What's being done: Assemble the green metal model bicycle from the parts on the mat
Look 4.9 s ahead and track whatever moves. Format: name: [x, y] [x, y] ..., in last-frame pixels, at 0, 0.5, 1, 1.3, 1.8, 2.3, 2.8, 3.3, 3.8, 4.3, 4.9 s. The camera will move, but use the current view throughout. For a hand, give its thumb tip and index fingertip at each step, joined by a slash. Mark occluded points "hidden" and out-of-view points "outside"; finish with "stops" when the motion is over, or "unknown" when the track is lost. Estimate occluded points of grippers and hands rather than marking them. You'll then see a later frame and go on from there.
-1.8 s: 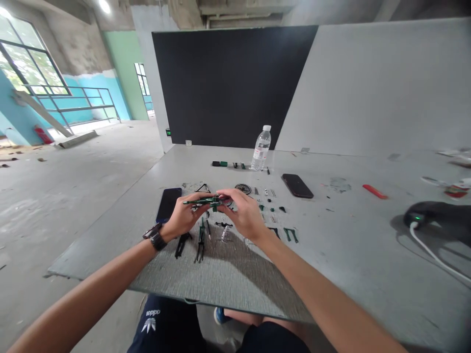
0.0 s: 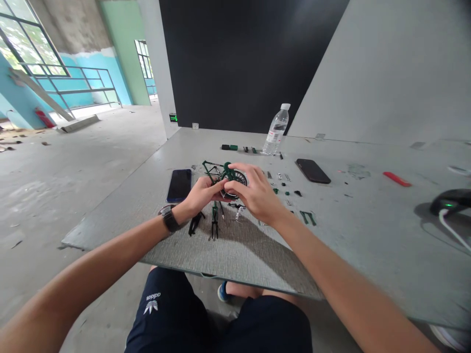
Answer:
green model bicycle frame with wheel: [227, 176] [226, 176] [227, 174] [227, 173] [228, 173] [227, 173] [227, 173] [227, 172] [232, 182] [233, 192] [235, 185]
left hand: [231, 179]/[232, 190] [231, 177]/[233, 191] [229, 175]/[232, 184] [228, 174]/[231, 183] [230, 176]/[230, 188] [230, 176]/[233, 187] [230, 176]/[233, 188] [229, 174]/[230, 184] [225, 187]/[234, 175] [222, 192]/[239, 184] [221, 175]/[230, 175]
right hand: [232, 188]/[225, 190] [231, 188]/[229, 192] [230, 190]/[236, 176] [235, 186]/[239, 180] [234, 186]/[234, 188] [233, 184]/[235, 188] [234, 185]/[235, 188] [233, 187]/[245, 171] [244, 175]/[246, 177] [239, 182]/[244, 177] [243, 178]/[251, 174]

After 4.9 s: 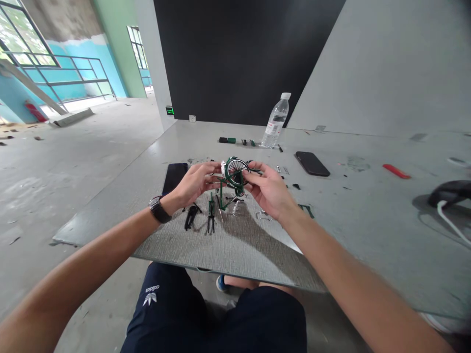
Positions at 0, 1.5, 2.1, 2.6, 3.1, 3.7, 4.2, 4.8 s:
left hand: [218, 168]/[228, 168] [231, 178]/[230, 180] [231, 185]/[224, 190] [234, 189]/[225, 196] [233, 180]/[227, 189] [230, 175]/[224, 186] stops
right hand: [241, 171]/[249, 166] [240, 169]/[239, 164] [235, 177]/[234, 177] [238, 174]/[234, 176] [247, 164]/[246, 166] [284, 169]/[285, 174] [291, 169]/[285, 170] [277, 171]/[270, 172]

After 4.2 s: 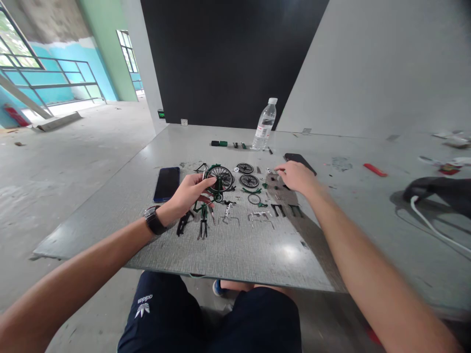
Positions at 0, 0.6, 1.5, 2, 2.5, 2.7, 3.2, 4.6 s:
right hand: [280, 170]/[274, 171] [267, 172]/[261, 173] [268, 173]/[261, 171] [269, 172]/[263, 174] [264, 170]/[268, 174] [266, 172]/[268, 174] [266, 167]/[269, 168] [236, 164]/[232, 170]

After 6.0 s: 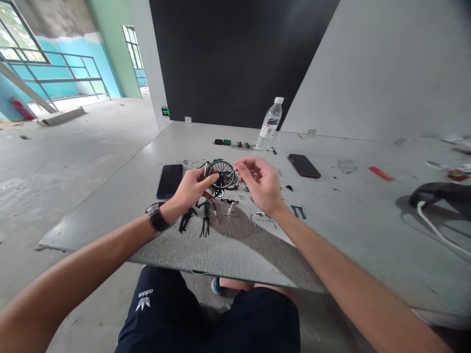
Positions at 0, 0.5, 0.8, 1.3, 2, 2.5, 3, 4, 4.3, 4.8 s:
green model bicycle frame with wheel: [219, 177] [223, 182] [222, 185] [223, 187] [224, 184] [223, 184] [222, 182] [221, 180] stops
left hand: [222, 174]/[221, 180] [225, 181]/[221, 186] [226, 186]/[214, 193] [225, 188]/[217, 195] [226, 182]/[222, 190] [226, 181]/[220, 190] [226, 180]/[218, 189] [223, 177]/[221, 186] stops
right hand: [238, 165]/[235, 166] [245, 161]/[238, 163] [222, 180]/[226, 182] [225, 181]/[230, 183] [242, 159]/[241, 165] [239, 164]/[240, 168] [237, 168]/[235, 164] [232, 173]/[231, 173] [231, 176]/[230, 176] [232, 178]/[228, 178]

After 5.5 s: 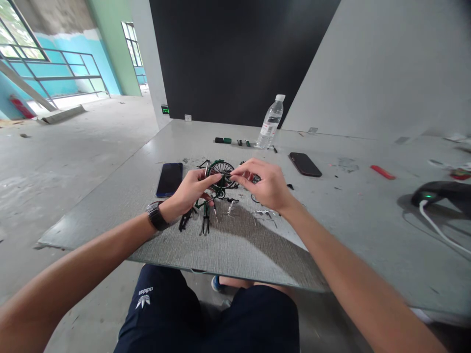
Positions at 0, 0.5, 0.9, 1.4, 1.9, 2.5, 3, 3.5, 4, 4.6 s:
green model bicycle frame with wheel: [222, 177] [225, 188] [226, 189] [226, 190] [227, 191] [225, 190] [226, 189] [224, 187] stops
left hand: [225, 175]/[223, 182] [233, 188]/[227, 195] [234, 193]/[228, 198] [234, 194]/[227, 200] [234, 195]/[225, 201] [232, 192]/[224, 201] [232, 191]/[225, 198] [232, 183]/[226, 191] stops
right hand: [232, 177]/[232, 177] [228, 180]/[230, 181] [227, 182]/[230, 186] [227, 183]/[232, 187] [224, 184]/[230, 189] [225, 186]/[230, 190] [228, 180]/[230, 184] [231, 182]/[229, 170] stops

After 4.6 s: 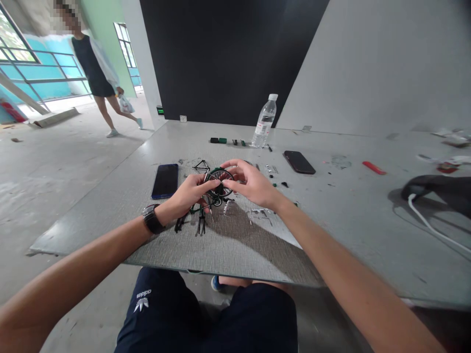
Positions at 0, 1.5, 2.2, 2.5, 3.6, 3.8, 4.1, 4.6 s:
left hand: [223, 181]/[218, 189] [222, 177]/[218, 188] [222, 177]/[219, 189] [220, 176]/[219, 188] stops
right hand: [223, 182]/[221, 169] [225, 182]/[222, 168] [226, 178]/[227, 174] [227, 178]/[232, 179] [242, 193]/[242, 197] stops

